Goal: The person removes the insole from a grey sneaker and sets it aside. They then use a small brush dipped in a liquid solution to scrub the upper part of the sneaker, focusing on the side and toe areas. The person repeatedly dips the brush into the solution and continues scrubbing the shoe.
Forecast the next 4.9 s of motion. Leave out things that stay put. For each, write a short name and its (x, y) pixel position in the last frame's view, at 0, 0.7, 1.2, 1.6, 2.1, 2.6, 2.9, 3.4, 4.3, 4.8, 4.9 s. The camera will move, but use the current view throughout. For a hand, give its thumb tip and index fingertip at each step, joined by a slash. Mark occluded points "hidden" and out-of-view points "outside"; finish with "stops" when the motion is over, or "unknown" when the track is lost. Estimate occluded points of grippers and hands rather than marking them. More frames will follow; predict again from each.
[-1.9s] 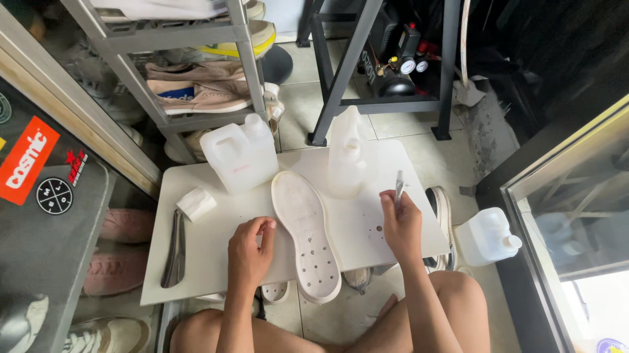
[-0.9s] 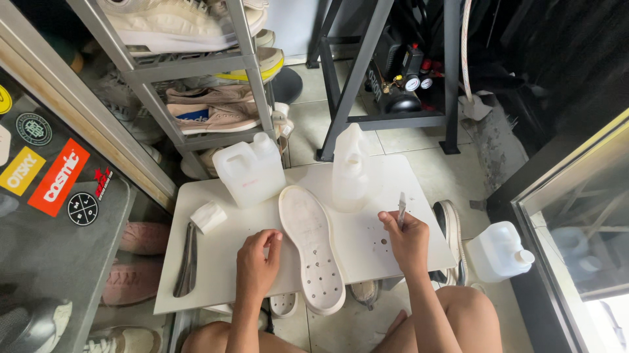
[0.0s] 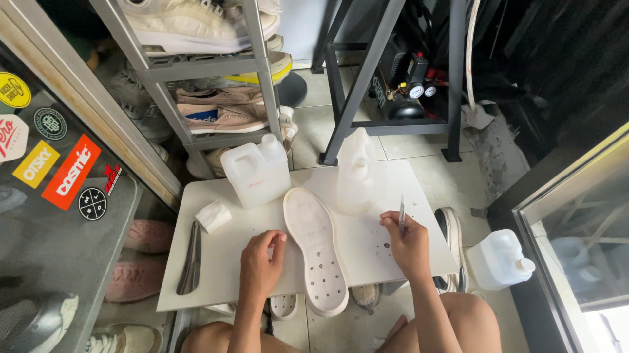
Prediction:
small clear-handled brush: (402, 215) (406, 211) (375, 234) stops
right hand: (388, 226)/(382, 228) (389, 228)/(383, 225) (376, 223)/(380, 214) (406, 220)/(410, 213) (415, 221)/(410, 219) (404, 243)/(403, 230) (400, 231)/(397, 221) (391, 209)/(391, 205) (367, 176)/(362, 169) (365, 170)/(363, 169) (368, 166)/(369, 172)

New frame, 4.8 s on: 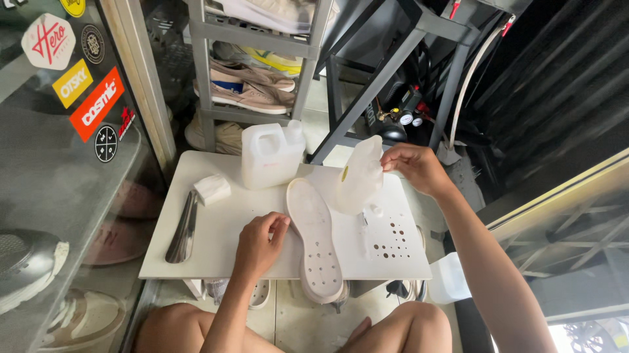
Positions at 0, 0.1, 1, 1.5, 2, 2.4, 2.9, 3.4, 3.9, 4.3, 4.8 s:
right hand: (381, 172)/(380, 171) (386, 169)/(385, 174) (367, 176)/(375, 170) (390, 166)/(385, 174) (407, 180)/(396, 171) (372, 175)/(380, 174) (415, 167)/(406, 181) (411, 208)/(413, 206) (419, 195)/(420, 196) (406, 205)/(409, 199) (371, 323)/(358, 322)

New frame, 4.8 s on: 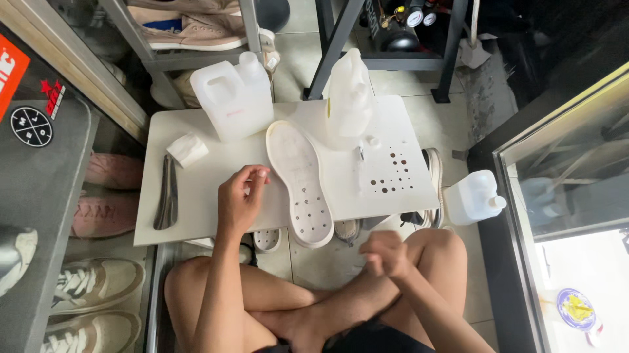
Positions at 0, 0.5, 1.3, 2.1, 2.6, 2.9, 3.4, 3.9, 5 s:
small clear-handled brush: (361, 170) (361, 170) (361, 170) (361, 170) (361, 170) (361, 170) (361, 170) (361, 170) (363, 75)
white perforated insole: (299, 183) (297, 184) (270, 175) (282, 300) (334, 251) (333, 241) (344, 233) stops
grey knit sneaker: (347, 230) (351, 242) (367, 283) (381, 217) (409, 219) (407, 206) (382, 210) (301, 143) (256, 165)
left hand: (265, 176)/(270, 179) (333, 246)/(277, 203) (261, 231)/(217, 198) (337, 253)/(347, 253) (344, 273)/(313, 244) (345, 259)/(318, 240) (349, 274)/(356, 275) (280, 180)/(289, 161) (263, 193)/(261, 203)
right hand: (370, 261)/(360, 260) (332, 235)/(334, 213) (408, 300)/(387, 295) (431, 292)/(427, 258) (450, 289)/(444, 253) (448, 272)/(445, 238) (411, 274)/(410, 243) (348, 195)/(349, 188) (318, 121)/(357, 93)

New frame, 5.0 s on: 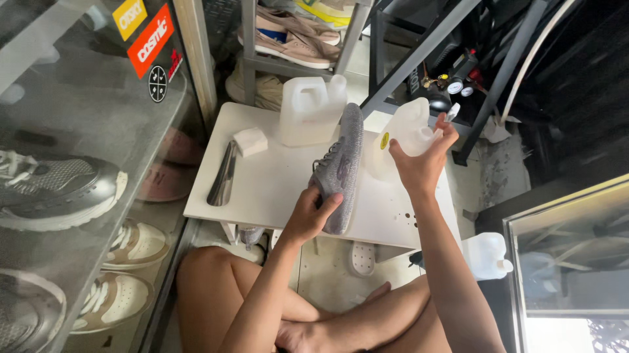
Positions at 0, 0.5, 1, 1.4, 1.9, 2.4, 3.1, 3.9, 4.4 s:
small clear-handled brush: (444, 122) (504, 134) (456, 124) (436, 135) (430, 141) (426, 140) (424, 146) hidden hidden
grey knit sneaker: (340, 169) (343, 170) (345, 174) (345, 174) (345, 172) (344, 172) (345, 174) (374, 170) (347, 234)
left hand: (344, 195)/(334, 204) (340, 197)/(345, 197) (339, 194)/(345, 193) (338, 193)/(344, 193) (338, 193)/(331, 204) (338, 192)/(344, 194) (339, 193)/(331, 205) (375, 175)/(364, 195) (324, 256)/(333, 254)
right hand: (394, 148)/(439, 134) (507, 139)/(492, 132) (459, 133)/(472, 112) (446, 127)/(443, 120) (436, 133)/(431, 136) (432, 137)/(429, 137) (425, 153)/(424, 152) (431, 152)/(429, 145) (437, 144)/(434, 147)

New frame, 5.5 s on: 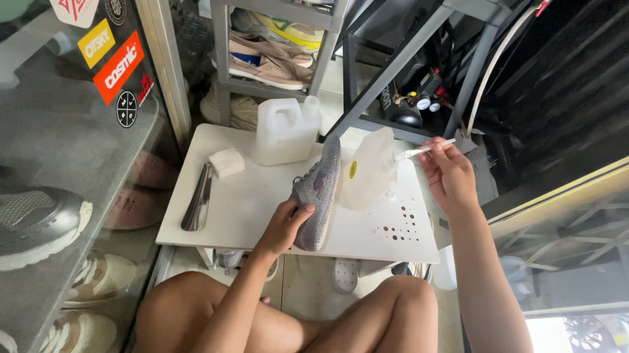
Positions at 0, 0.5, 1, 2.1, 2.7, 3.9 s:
small clear-handled brush: (427, 149) (409, 162) (384, 191) (352, 209) (357, 207) (359, 220)
left hand: (314, 213)/(311, 226) (316, 211)/(313, 226) (306, 206)/(315, 222) (301, 201)/(318, 204) (298, 202)/(317, 204) (300, 207)/(315, 206)
right hand: (439, 151)/(435, 149) (418, 162)/(412, 169) (400, 188)/(394, 196) (366, 208)/(365, 210) (369, 208)/(372, 210) (368, 223)/(371, 222)

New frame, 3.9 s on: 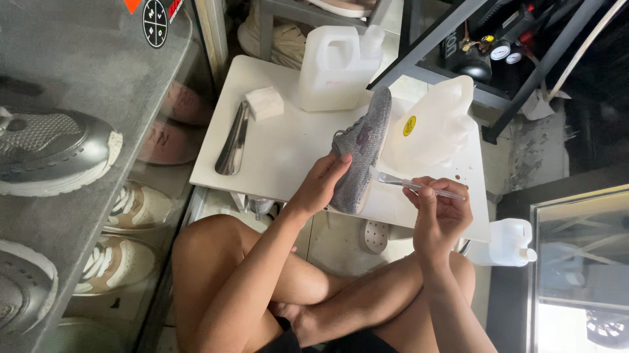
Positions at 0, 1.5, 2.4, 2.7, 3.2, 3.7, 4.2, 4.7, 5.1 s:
small clear-handled brush: (418, 186) (406, 222) (403, 217) (404, 217) (401, 225) (404, 217) (409, 213) (414, 202) (418, 190)
left hand: (348, 162)/(363, 163) (349, 163)/(355, 175) (348, 163)/(357, 163) (349, 165)/(364, 159) (352, 167)/(367, 163) (354, 169)/(368, 165) (354, 170)/(368, 168) (354, 170)/(367, 173) (356, 164)/(356, 183)
right hand: (429, 191)/(432, 191) (411, 228)/(419, 233) (412, 224)/(419, 226) (410, 224)/(419, 227) (408, 235)/(418, 238) (413, 226)/(421, 230) (418, 221)/(425, 224) (422, 209)/(430, 214) (426, 196)/(430, 197)

